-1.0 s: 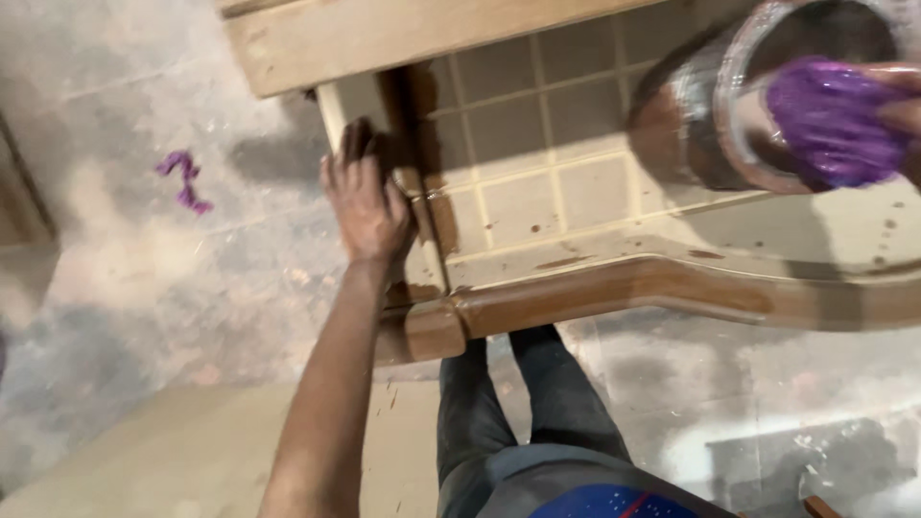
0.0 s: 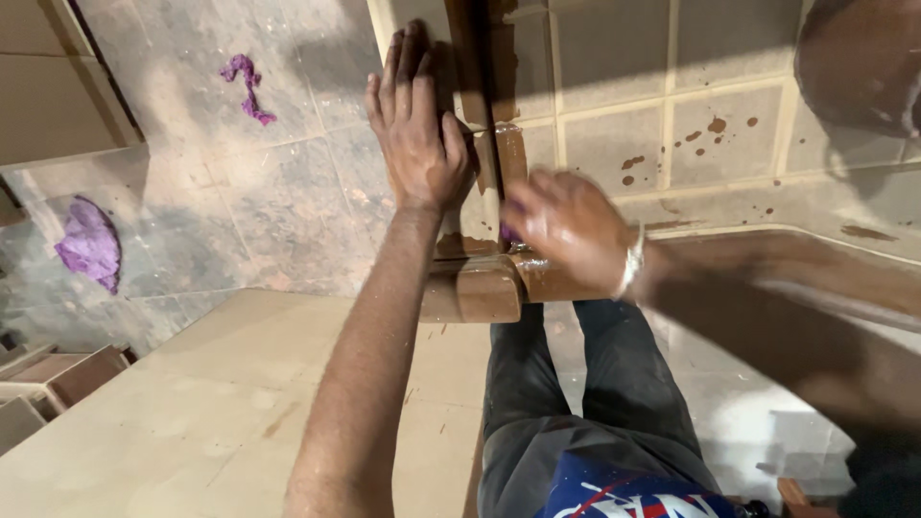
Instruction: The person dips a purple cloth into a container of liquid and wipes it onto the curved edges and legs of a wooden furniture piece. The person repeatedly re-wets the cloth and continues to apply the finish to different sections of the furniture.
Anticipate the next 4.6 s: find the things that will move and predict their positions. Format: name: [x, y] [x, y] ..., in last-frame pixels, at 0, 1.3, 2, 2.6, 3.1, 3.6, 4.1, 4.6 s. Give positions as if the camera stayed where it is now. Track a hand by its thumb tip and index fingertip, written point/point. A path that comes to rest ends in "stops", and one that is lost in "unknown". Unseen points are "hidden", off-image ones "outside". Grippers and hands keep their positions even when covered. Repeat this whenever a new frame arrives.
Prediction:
wet purple cloth: [512, 227] [500, 204] outside [717, 241] outside outside [655, 182] [458, 1]
left hand: [438, 107]/[434, 55] [412, 111]/[393, 57] [415, 109]/[403, 68] [440, 101]/[413, 72] [486, 139]/[479, 84] [480, 161]/[484, 95] [403, 170]/[415, 111] [319, 46]/[344, 30]
right hand: [522, 219]/[512, 201] [510, 208]/[502, 156] [510, 30]/outside [742, 255]/[749, 185] outside outside [696, 184]/[702, 146] outside

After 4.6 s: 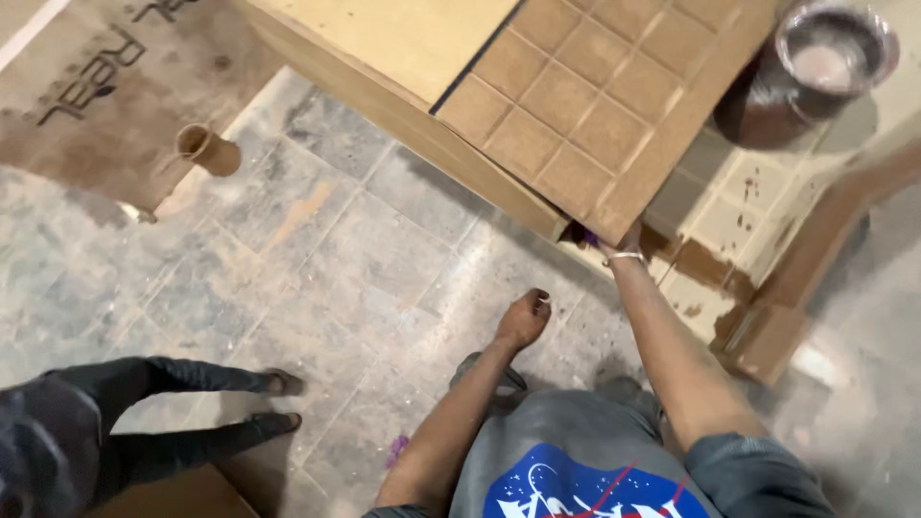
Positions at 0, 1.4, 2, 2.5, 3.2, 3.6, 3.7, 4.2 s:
wet purple cloth: [589, 239] [589, 278] [649, 293] [651, 291] [689, 317] [835, 147] [853, 76] [793, 92]
left hand: [546, 307]/[544, 296] [527, 298]/[527, 292] [553, 330]/[555, 326] [540, 336]/[542, 333] [540, 304]/[543, 302] [591, 293]/[605, 291] [609, 295]/[627, 291] [679, 264]/[697, 256]
right hand: [588, 212]/[597, 206] [594, 276]/[605, 261] [647, 291]/[659, 283] [652, 291]/[658, 280] [701, 307]/[713, 302] [852, 144]/[864, 125] [857, 82]/[876, 61] [807, 85]/[811, 72]

